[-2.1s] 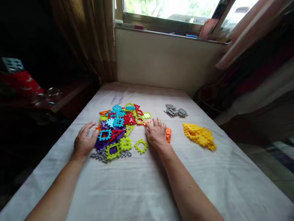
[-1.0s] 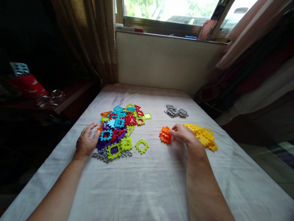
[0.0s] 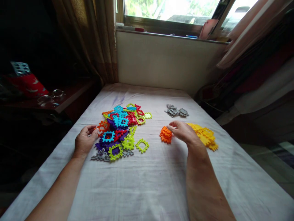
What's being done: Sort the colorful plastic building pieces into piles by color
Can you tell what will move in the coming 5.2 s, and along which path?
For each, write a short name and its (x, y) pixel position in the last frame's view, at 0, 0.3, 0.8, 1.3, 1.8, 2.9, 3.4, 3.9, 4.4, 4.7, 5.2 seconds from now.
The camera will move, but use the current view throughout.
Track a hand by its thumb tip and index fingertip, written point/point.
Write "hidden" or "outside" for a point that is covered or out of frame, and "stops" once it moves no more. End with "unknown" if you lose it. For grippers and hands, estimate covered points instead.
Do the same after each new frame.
orange frame piece: (102, 127) (96, 128) (120, 137) (164, 120) (167, 128) hidden hidden hidden hidden hidden hidden
orange frame piece: hidden (100, 137) (100, 137) (100, 137) (99, 136) (141, 126) (163, 127) (162, 128) (162, 128) (162, 128) hidden
orange plastic piece: (107, 113) (107, 113) (107, 113) (107, 113) (107, 113) (107, 113) (107, 113) (107, 113) (106, 113) (108, 113) (159, 127)
left hand: (97, 129)/(96, 127) (92, 126)/(90, 125) (118, 139)/(117, 134) (99, 132)/(99, 128) (102, 139)/(98, 134) (116, 138)/(115, 130) (105, 134)/(107, 130) (106, 134)/(107, 131) (104, 116)/(103, 114) (107, 116)/(105, 115) (155, 131)/(155, 129)
right hand: (168, 127)/(169, 127) (163, 125)/(163, 125) (132, 138)/(129, 131) (168, 123)/(166, 122) (175, 129)/(171, 125) (146, 126)/(146, 131) (167, 127)/(168, 132) (167, 125)/(169, 132) (177, 120)/(176, 127) (187, 114)/(185, 122) (188, 116)/(184, 118)

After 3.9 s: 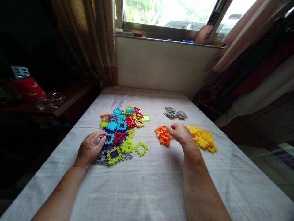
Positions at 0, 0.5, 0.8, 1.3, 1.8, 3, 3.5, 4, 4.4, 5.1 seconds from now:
orange plastic piece: (106, 116) (105, 115) (106, 115) (157, 130) hidden hidden hidden hidden hidden hidden
pile of orange pieces: (164, 136) (164, 136) (164, 136) (164, 136) (162, 131) (168, 128) (168, 128) (168, 128) (168, 128) (156, 121)
blue square frame piece: (108, 139) (108, 139) (108, 139) (108, 139) (108, 139) (103, 136) (101, 136) (101, 135) (99, 136) (97, 136)
left hand: (104, 137)/(106, 134) (103, 119)/(102, 116) (106, 119)/(104, 118) (154, 134)/(154, 132) (150, 140)/(152, 132) (110, 139)/(106, 129) (107, 135)/(103, 127) (105, 133)/(102, 126) (101, 132)/(100, 126) (99, 132)/(100, 127)
right hand: (166, 127)/(168, 134) (174, 122)/(174, 129) (184, 117)/(182, 125) (186, 118)/(182, 120) (156, 134)/(158, 125) (132, 111)/(137, 107) (122, 117)/(124, 116) (141, 116)/(143, 114) (137, 129)/(137, 126) (155, 128)/(156, 119)

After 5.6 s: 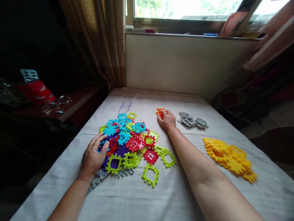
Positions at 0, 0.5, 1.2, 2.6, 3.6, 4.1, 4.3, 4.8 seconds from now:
lime green frame piece: (167, 158) (167, 158) (164, 163) (192, 161) stops
lime green arch frame piece: (150, 175) (150, 175) (153, 179) (149, 184) (186, 151) (192, 159) stops
lime green window piece: (131, 160) (131, 160) (131, 160) (131, 160) (131, 164) (137, 172) (145, 179) (183, 143)
blue square frame piece: (102, 146) (103, 144) (100, 156) stops
left hand: (107, 142)/(107, 136) (107, 142)/(107, 136) (154, 192)/(157, 179) (144, 177)/(144, 172) (130, 167)/(127, 153) (131, 169)/(130, 163) (137, 174)/(135, 167) (136, 172)/(137, 159)
right hand: (159, 117)/(161, 111) (163, 122)/(163, 119) (160, 164)/(159, 155) (154, 175)/(152, 176) (193, 150)/(190, 149) (184, 157)/(179, 153) (161, 170)/(156, 166) (184, 142)/(183, 138)

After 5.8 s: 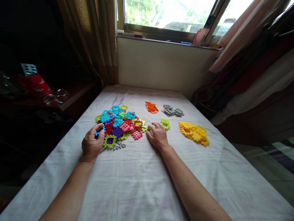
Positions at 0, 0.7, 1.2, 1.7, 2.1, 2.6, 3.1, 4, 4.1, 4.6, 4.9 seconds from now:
lime green triangle piece: (145, 130) (156, 122) (161, 122) (161, 122) (161, 122) (161, 122) hidden hidden hidden hidden hidden
lime green solid piece: hidden hidden (137, 124) (137, 124) (137, 124) (139, 123) (162, 120) (164, 121) hidden hidden hidden
lime green star-shaped piece: (143, 122) (143, 122) (143, 122) (143, 122) (143, 122) (143, 122) (143, 122) (141, 122) (150, 118) (169, 124) (168, 124)
red frame piece: (138, 124) (138, 124) (138, 124) (137, 126) (140, 136) stops
left hand: (102, 130)/(102, 125) (104, 131)/(104, 125) (104, 130)/(104, 125) (105, 131)/(105, 125) (107, 130)/(107, 125) stops
right hand: (148, 131)/(148, 127) (157, 126)/(159, 126) (161, 125)/(161, 122) (139, 129)/(139, 123) (140, 130)/(140, 126) (143, 122)/(142, 120) (166, 118)/(166, 118) (145, 122)/(145, 123) (156, 117)/(154, 117) (174, 121)/(171, 120) (156, 119)/(155, 118)

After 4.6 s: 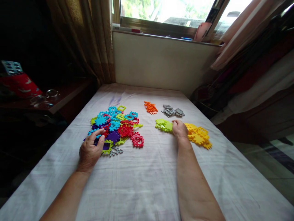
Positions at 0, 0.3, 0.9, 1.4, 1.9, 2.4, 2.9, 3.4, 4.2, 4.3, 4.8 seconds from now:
lime green frame piece: (138, 126) (138, 126) (139, 126) (156, 120) (156, 122) (158, 122) (158, 122) hidden hidden hidden hidden
lime green lattice piece: hidden hidden hidden hidden hidden (121, 142) (125, 137) (133, 126) (161, 124) stops
red window piece: (137, 141) (137, 141) (137, 141) (137, 141) (137, 141) (140, 146) (143, 153) (145, 150) stops
red window piece: hidden hidden hidden hidden hidden hidden hidden (140, 138) (140, 135) (137, 141) (133, 148)
blue square frame piece: (94, 135) (94, 135) (94, 135) (94, 135) (94, 135) (94, 135) (87, 135) stops
left hand: (103, 136)/(104, 130) (103, 136)/(104, 130) (104, 136)/(105, 131) (103, 136)/(105, 131) (103, 136)/(105, 131) (113, 143)/(113, 134) (109, 140)/(109, 133) (111, 141)/(112, 135) (107, 138)/(108, 134) stops
right hand: (175, 122)/(171, 121) (155, 121)/(154, 119) (141, 129)/(140, 126) (157, 122)/(157, 119) (160, 120)/(160, 118) (123, 138)/(122, 133) (130, 139)/(129, 133) (137, 128)/(137, 125) (139, 136)/(140, 130) (138, 138)/(138, 135) (139, 137)/(139, 132)

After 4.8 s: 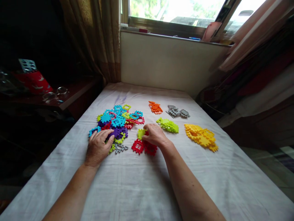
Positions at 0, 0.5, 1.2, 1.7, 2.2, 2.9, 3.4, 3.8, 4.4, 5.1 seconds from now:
lime green solid piece: (142, 133) (146, 124) (171, 126) (170, 125) (170, 125) hidden hidden hidden hidden hidden
lime green square frame piece: (111, 148) (111, 148) (111, 148) (108, 146) (119, 137) (169, 120) (168, 123) (168, 123) hidden hidden
lime green frame piece: (119, 138) (119, 138) (119, 138) (119, 138) (119, 138) (119, 138) (119, 138) (120, 139) (161, 122) (166, 123)
left hand: (113, 136)/(114, 132) (112, 135)/(114, 132) (107, 137)/(106, 137) (109, 149)/(107, 141) (118, 139)/(116, 141) (110, 134)/(110, 131) (114, 140)/(116, 133) stops
right hand: (144, 136)/(143, 131) (148, 123)/(151, 122) (177, 125)/(176, 123) (169, 120)/(168, 118) (126, 139)/(124, 135) (173, 120)/(171, 118) (147, 126)/(145, 123) (122, 141)/(121, 136) (160, 124)/(160, 122) (130, 124)/(130, 118)

